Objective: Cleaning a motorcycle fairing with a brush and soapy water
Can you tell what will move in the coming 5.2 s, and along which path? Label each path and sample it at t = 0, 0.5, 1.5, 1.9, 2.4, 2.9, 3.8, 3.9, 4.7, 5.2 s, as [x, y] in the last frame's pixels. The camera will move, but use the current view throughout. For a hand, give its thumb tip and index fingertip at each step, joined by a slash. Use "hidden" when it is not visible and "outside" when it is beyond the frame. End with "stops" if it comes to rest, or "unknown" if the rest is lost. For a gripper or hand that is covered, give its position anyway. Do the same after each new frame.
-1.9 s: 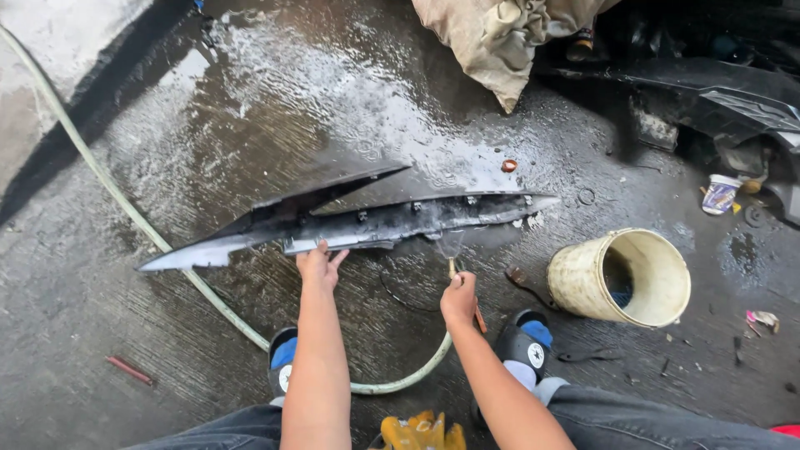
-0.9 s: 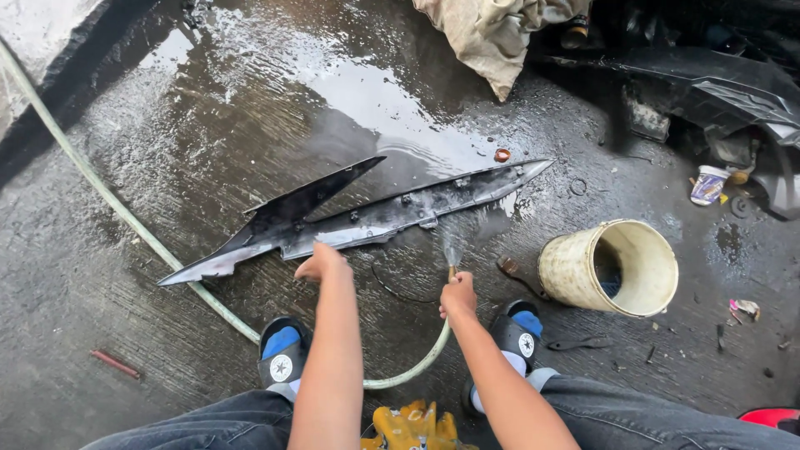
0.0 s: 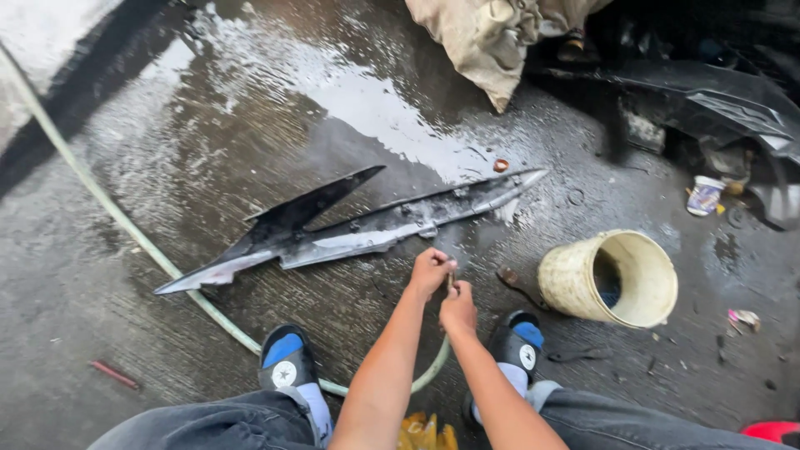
black motorcycle fairing: [354, 233] [354, 233] [354, 233] [354, 233] [354, 233] [352, 268] [359, 210] [358, 212] [378, 254] [377, 249]
pale green hose with brass nozzle: [200, 300] [199, 302] [194, 303] [188, 312] [186, 266] stops
orange toothbrush: [450, 283] [442, 282] [418, 288] [377, 274] [458, 106] [452, 249] [442, 254] [442, 256] [406, 262] [407, 261]
left hand: [456, 263]/[448, 257] [443, 252]/[444, 253] [391, 255]/[394, 251] [368, 229]/[367, 223] [422, 14]/[434, 16] [296, 257]/[287, 230] [286, 204]/[293, 201] [286, 205]/[294, 201] [311, 242]/[319, 231] [311, 241]/[322, 224]
right hand: [455, 292]/[452, 288] [444, 292]/[441, 289] [447, 292]/[447, 297] [441, 308]/[459, 312] [451, 111]/[435, 112] [465, 261]/[462, 256] [457, 267]/[453, 259] [458, 269]/[454, 259] [422, 266]/[422, 267] [424, 264]/[424, 265]

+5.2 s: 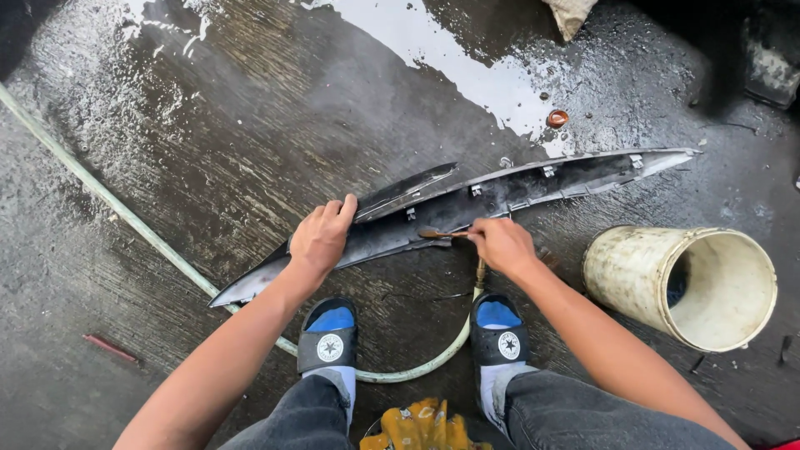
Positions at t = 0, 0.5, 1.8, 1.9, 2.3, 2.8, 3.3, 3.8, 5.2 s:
orange toothbrush: [452, 234] [481, 222] [460, 237] [438, 244] [451, 233] [465, 232] [480, 211] [473, 211] [507, 209]
right hand: [474, 240]/[473, 239] [502, 225]/[502, 225] [483, 235]/[484, 237] [457, 243]/[458, 243] [472, 236]/[473, 236] [487, 235]/[487, 235] [496, 228]/[496, 229] [481, 231]/[479, 235] [526, 221]/[523, 223]

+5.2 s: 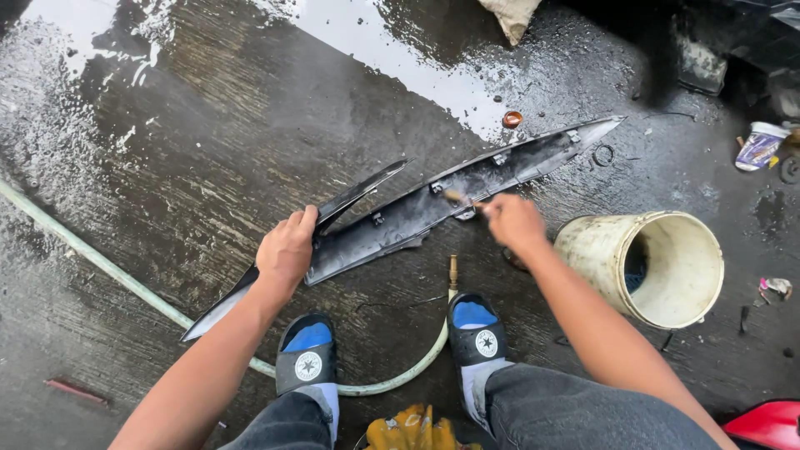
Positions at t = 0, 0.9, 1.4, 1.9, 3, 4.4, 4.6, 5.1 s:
orange toothbrush: [471, 202] [476, 187] [477, 189] [481, 205] [477, 213] [489, 206] [510, 188] [501, 182]
right hand: [490, 213]/[487, 214] [495, 195]/[494, 199] [498, 197]/[498, 199] [503, 214]/[499, 216] [497, 213]/[497, 214] [507, 215]/[507, 215] [527, 200]/[527, 200] [519, 194]/[520, 196]

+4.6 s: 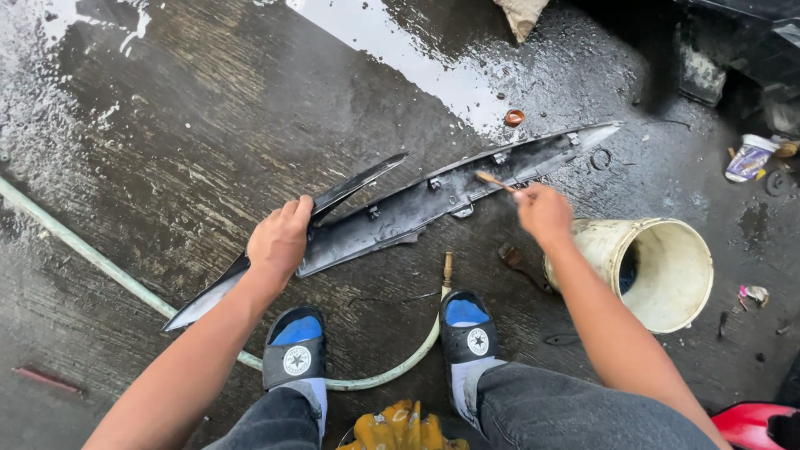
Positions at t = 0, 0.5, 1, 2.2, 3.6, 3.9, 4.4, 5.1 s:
orange toothbrush: [502, 185] [494, 179] [479, 183] [448, 212] [356, 243] [380, 224] [376, 238] [337, 273]
right hand: [518, 198]/[518, 198] [511, 192]/[512, 193] [499, 191]/[499, 192] [471, 212]/[471, 213] [375, 261]/[371, 258] [398, 243]/[395, 240] [392, 261]/[390, 259] [355, 290]/[350, 287]

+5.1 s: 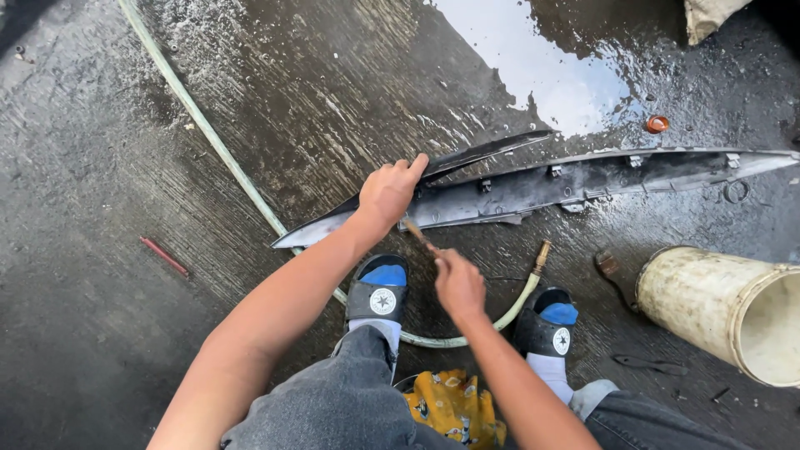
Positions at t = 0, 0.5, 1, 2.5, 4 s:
orange toothbrush: [425, 241] [485, 217] [525, 211] [422, 243] [507, 216]
right hand: [439, 263]/[434, 258] [497, 242]/[493, 239] [528, 239]/[525, 241] [433, 267]/[432, 269] [531, 220]/[529, 219]

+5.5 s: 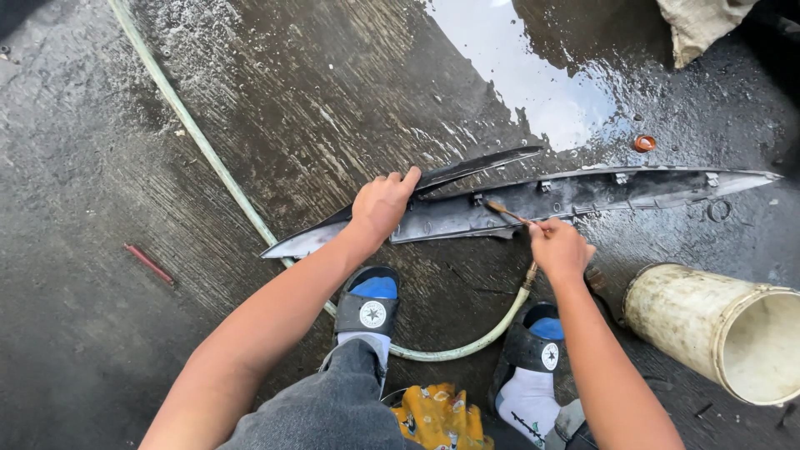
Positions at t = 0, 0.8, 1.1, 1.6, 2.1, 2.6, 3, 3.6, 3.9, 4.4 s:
orange toothbrush: [512, 215] [466, 221] [446, 226] [442, 218] [437, 214] [431, 208] [431, 207] [492, 218] [525, 198] [521, 189]
right hand: [532, 230]/[535, 232] [484, 231]/[485, 233] [467, 228]/[471, 229] [460, 231]/[466, 233] [453, 227]/[457, 231] [445, 216]/[450, 217] [447, 211]/[452, 213] [512, 228]/[515, 230] [546, 205]/[550, 207] [545, 194]/[548, 192]

